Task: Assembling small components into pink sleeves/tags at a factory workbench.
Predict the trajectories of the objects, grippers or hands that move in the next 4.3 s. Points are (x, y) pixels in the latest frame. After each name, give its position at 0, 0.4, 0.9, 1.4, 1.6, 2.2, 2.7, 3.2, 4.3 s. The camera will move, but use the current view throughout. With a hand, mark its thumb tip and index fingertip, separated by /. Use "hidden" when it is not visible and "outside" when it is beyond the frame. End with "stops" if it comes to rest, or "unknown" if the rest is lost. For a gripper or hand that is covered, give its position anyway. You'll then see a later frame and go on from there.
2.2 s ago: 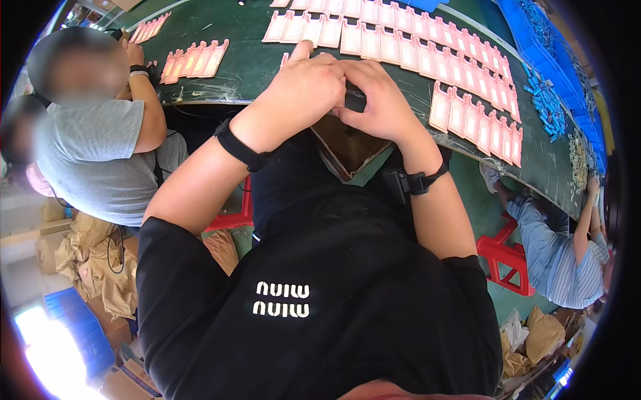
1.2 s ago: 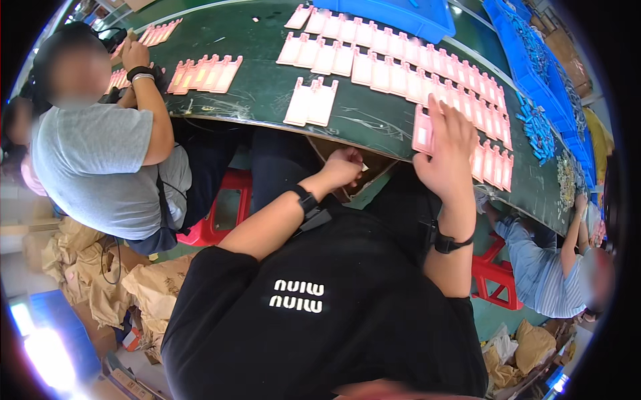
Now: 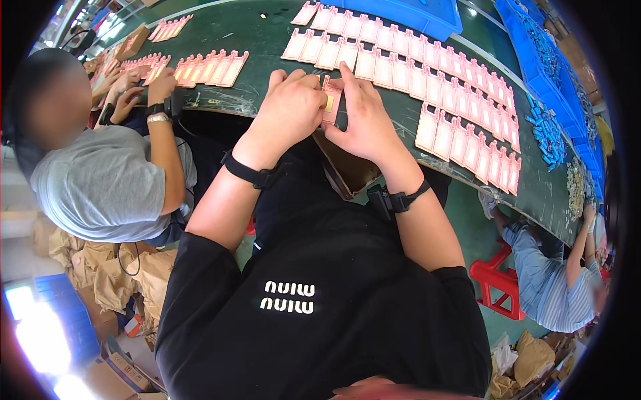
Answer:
pink plastic sleeve: (330, 102) (334, 106) (359, 110) (408, 127) stops
pink plastic sleeve: (303, 98) (303, 98) (303, 98) (303, 98) (303, 98) (309, 102) (315, 106) (322, 103) (387, 111)
yellow tape backing strip: (330, 103) (329, 137) (328, 198) hidden hidden hidden hidden hidden hidden
left hand: (317, 108)/(317, 108) (323, 111)/(321, 111) (317, 191)/(316, 189) (352, 152)/(357, 146) (357, 170)/(360, 168) (300, 116)/(298, 115) (306, 111)/(302, 111) (291, 182)/(294, 184) (297, 97)/(294, 89)
right hand: (330, 123)/(340, 68) (330, 123)/(348, 62) (355, 131)/(366, 77) (340, 132)/(335, 85) (309, 122)/(315, 71) (313, 124)/(319, 77) (315, 123)/(319, 78) (328, 123)/(332, 81) (318, 140)/(313, 104)

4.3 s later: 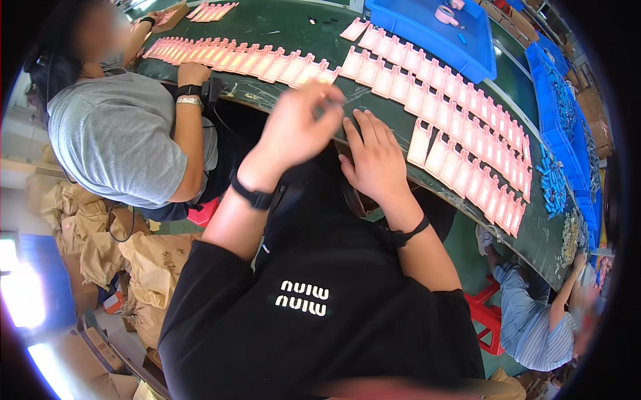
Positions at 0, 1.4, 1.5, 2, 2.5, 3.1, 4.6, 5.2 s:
pink plastic sleeve: (325, 77) (379, 128) (385, 131) (391, 137) (391, 138) (394, 148) hidden (405, 141)
pink plastic sleeve: (307, 73) (366, 118) (374, 119) hidden hidden hidden (371, 123) (384, 124)
pink plastic sleeve: (275, 67) (315, 102) (321, 102) stops
left hand: (339, 111)/(335, 102) (375, 133)/(359, 93) (383, 136)/(366, 98) (371, 137)/(376, 133) (373, 135)/(375, 133) (376, 143)/(377, 141) (372, 213)/(375, 219) (371, 126)/(370, 125)
right hand: (346, 156)/(349, 120) (377, 174)/(372, 161) (386, 168)/(382, 158) (386, 157)/(409, 103) (377, 158)/(404, 103) (384, 158)/(405, 103) (368, 146)/(391, 92) (378, 143)/(399, 95)

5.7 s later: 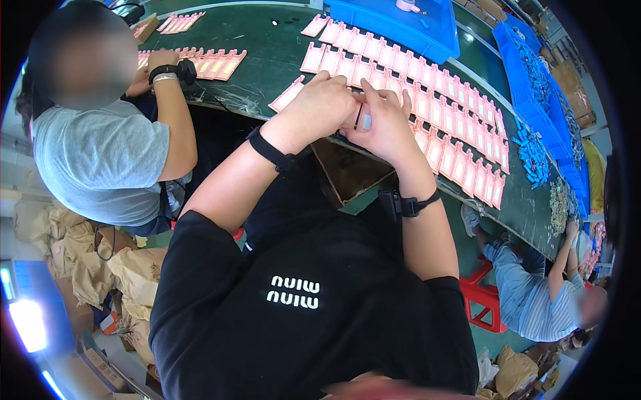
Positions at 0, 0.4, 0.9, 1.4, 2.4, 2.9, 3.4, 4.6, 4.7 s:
pink plastic sleeve: (311, 96) (311, 96) (311, 96) (311, 96) (311, 96) (314, 101) (320, 103) (326, 101) (327, 101)
yellow tape backing strip: (341, 142) (335, 166) (327, 196) (365, 182) hidden hidden hidden hidden hidden
yellow tape backing strip: hidden hidden hidden hidden hidden (314, 102) hidden (339, 198) (342, 194)
left hand: (339, 115)/(338, 114) (341, 115)/(341, 109) (327, 194)/(320, 195) (362, 180)/(361, 182) (352, 163)/(358, 164) (300, 148)/(306, 147) (307, 109)/(303, 110) (337, 196)/(332, 193) (340, 193)/(337, 191)
right hand: (345, 131)/(363, 84) (345, 131)/(364, 85) (351, 126)/(362, 88) (440, 304)/(414, 314) (348, 307)/(338, 303) (311, 119)/(325, 73) (314, 120)/(327, 71) (325, 118)/(335, 77) (324, 116)/(334, 76)

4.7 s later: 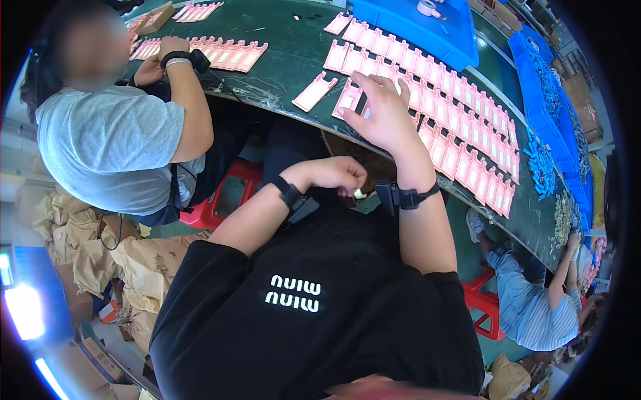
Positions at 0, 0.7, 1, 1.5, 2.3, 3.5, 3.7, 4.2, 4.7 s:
pink plastic sleeve: (314, 92) (317, 93) (322, 97) (326, 99) (316, 97) (319, 98) (319, 98) (319, 98) (327, 93)
yellow tape backing strip: hidden (318, 96) (318, 96) (324, 101) (296, 78) hidden hidden hidden hidden
left hand: (356, 193)/(352, 191) (340, 186)/(341, 190) (306, 110)/(313, 110) (314, 106)/(312, 101) (295, 87)/(295, 89) (364, 181)/(366, 180) (360, 201)/(373, 205) (338, 133)/(312, 76) (351, 136)/(327, 74)
right hand: (346, 114)/(357, 75) (318, 114)/(325, 76) (328, 116)/(331, 69) (324, 117)/(333, 69) (314, 117)/(330, 71) (525, 214)/(518, 202) (519, 217)/(520, 203) (480, 211)/(518, 196) (481, 203)/(513, 186)

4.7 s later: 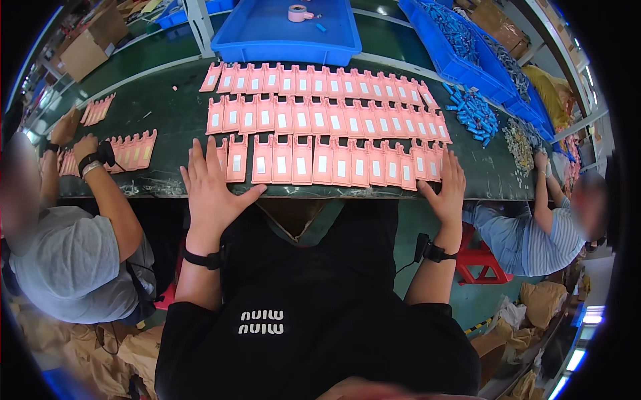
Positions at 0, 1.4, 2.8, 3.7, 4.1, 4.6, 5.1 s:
pink plastic sleeve: (301, 161) (281, 161) (292, 158) (304, 165) stops
pink plastic sleeve: (281, 160) (261, 162) (271, 158) (285, 165) stops
pink plastic sleeve: (262, 160) (243, 164) (254, 165) (263, 168) stops
pink plastic sleeve: (219, 157) hidden hidden (235, 159) stops
left hand: (257, 186)/(210, 140) (273, 177)/(225, 133) (277, 176)/(241, 137) (370, 196)/(382, 165) (375, 183)/(379, 161) (372, 182)/(378, 173) (371, 183)/(379, 175)
right hand: (419, 183)/(446, 150) (403, 171)/(443, 141) (386, 176)/(416, 142) (403, 179)/(422, 143) (397, 182)/(401, 167) (403, 182)/(406, 177) (405, 183)/(409, 180)

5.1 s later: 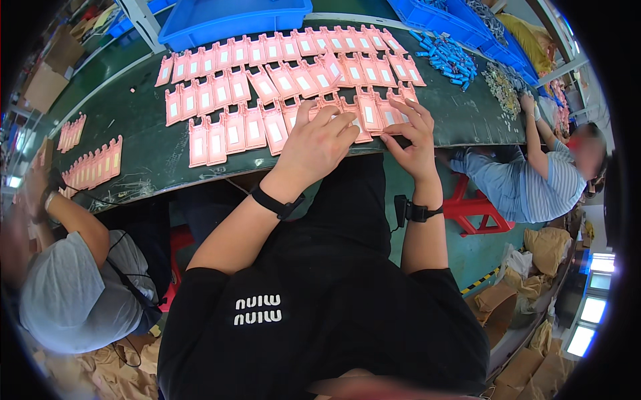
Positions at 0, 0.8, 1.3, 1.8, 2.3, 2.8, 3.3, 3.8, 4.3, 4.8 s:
left hand: (346, 141)/(352, 132) (362, 141)/(368, 133) (375, 136)/(370, 133) (377, 142)/(376, 135) (373, 141)/(370, 131) (372, 138)/(374, 115) (329, 104)/(322, 75) (333, 80)/(325, 78) (330, 89)/(324, 84) (335, 88)/(326, 83)
right hand: (384, 137)/(388, 133) (393, 137)/(396, 132) (393, 135)/(397, 129) (397, 132)/(401, 129) (398, 132)/(402, 130) (400, 132)/(403, 125) (421, 84)/(419, 78) (348, 87)/(351, 83) (359, 87)/(360, 85) (362, 86)/(363, 84)

